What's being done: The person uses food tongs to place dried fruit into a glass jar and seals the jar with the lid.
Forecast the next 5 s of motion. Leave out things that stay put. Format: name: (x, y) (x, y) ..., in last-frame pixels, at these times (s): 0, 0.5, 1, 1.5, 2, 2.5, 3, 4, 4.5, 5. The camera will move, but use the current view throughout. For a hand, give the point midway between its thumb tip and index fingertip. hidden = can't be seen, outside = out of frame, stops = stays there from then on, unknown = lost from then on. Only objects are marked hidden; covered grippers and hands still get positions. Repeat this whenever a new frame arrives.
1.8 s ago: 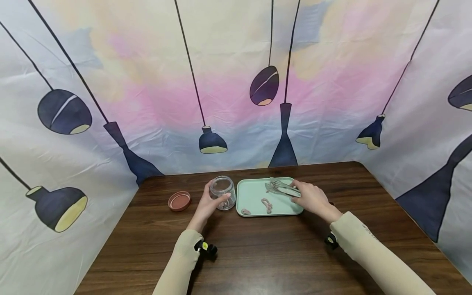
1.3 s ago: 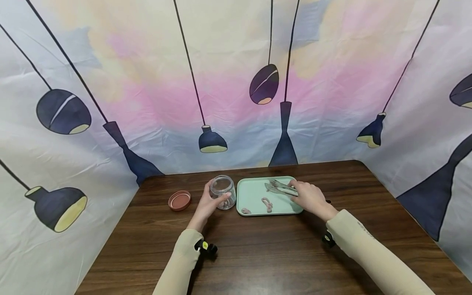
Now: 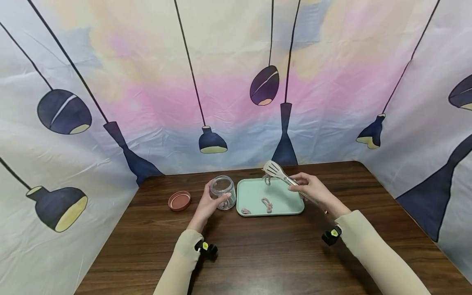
metal food tongs: (285, 177) (280, 176) (279, 170) (281, 168) (281, 170) (279, 179) (277, 184) (292, 198) stops
pink dried fruit strip: (267, 180) (267, 174) (267, 166) (267, 157) (276, 196) stops
pink dried fruit strip: (266, 175) (266, 170) (265, 164) (264, 157) (256, 183) stops
right hand: (283, 183) (280, 182) (279, 176) (283, 174) (280, 179) (277, 185) (274, 189) (292, 202) (294, 204) (295, 204)

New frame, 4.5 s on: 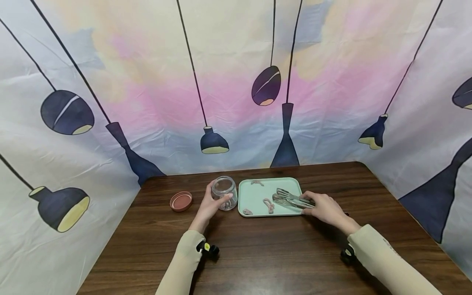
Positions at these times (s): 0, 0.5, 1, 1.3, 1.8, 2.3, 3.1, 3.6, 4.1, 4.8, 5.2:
metal food tongs: (294, 201) (296, 201) (297, 196) (295, 191) (280, 180) (257, 175) (242, 179) (242, 183) (242, 183) (243, 183) (249, 181)
pink dried fruit strip: (280, 197) (279, 196) (278, 192) (275, 185) (259, 173) (236, 169) (221, 175) (221, 180) (224, 182) hidden hidden
right hand: (295, 205) (297, 205) (298, 202) (295, 198) (279, 187) (257, 182) (242, 185) (241, 187) (241, 188) (243, 187) (248, 185)

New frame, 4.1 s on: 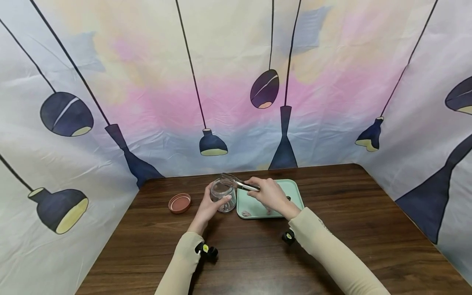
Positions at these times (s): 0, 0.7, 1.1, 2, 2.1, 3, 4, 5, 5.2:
metal food tongs: (241, 184) (242, 184) (248, 182) (277, 189) (277, 192) (282, 206) (283, 202) stops
right hand: (240, 189) (241, 188) (247, 187) (277, 194) (277, 196) (284, 209) (285, 207) (280, 206) (280, 206)

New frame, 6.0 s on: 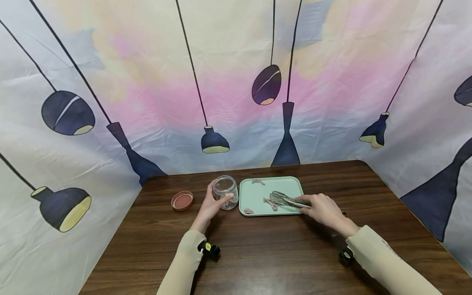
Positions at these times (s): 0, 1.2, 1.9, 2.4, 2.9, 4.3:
metal food tongs: (291, 202) (287, 182) (262, 174) (250, 178) (244, 178) (257, 176)
pink dried fruit strip: (269, 200) (263, 176) (238, 170) (226, 174) (223, 178) hidden
right hand: (292, 205) (288, 188) (263, 180) (250, 182) (244, 181) (256, 179)

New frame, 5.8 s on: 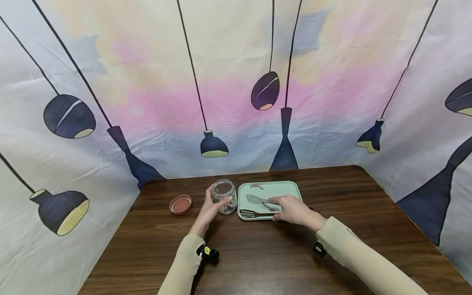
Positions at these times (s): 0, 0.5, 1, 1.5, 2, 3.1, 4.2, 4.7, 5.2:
metal food tongs: (265, 209) (267, 209) (267, 211) (266, 212) (266, 212) (265, 178) (238, 188) (236, 191) (236, 192)
small pink dried fruit piece: (246, 214) (246, 214) (249, 213) (250, 210) (249, 209) (249, 168) (222, 179) (221, 181) (220, 183)
right hand: (264, 210) (271, 211) (270, 215) (268, 215) (268, 215) (266, 186) (238, 195) (237, 198) (236, 198)

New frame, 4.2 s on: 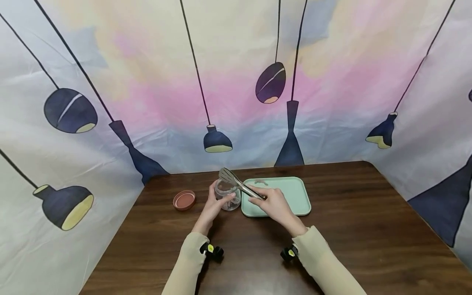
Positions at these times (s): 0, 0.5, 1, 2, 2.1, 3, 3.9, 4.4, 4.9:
metal food tongs: (241, 185) (240, 188) (239, 189) (249, 180) (255, 178) (287, 191) (293, 209) (293, 212) (292, 213)
right hand: (242, 192) (241, 195) (240, 195) (250, 187) (255, 185) (288, 196) (295, 214) (293, 217) (292, 218)

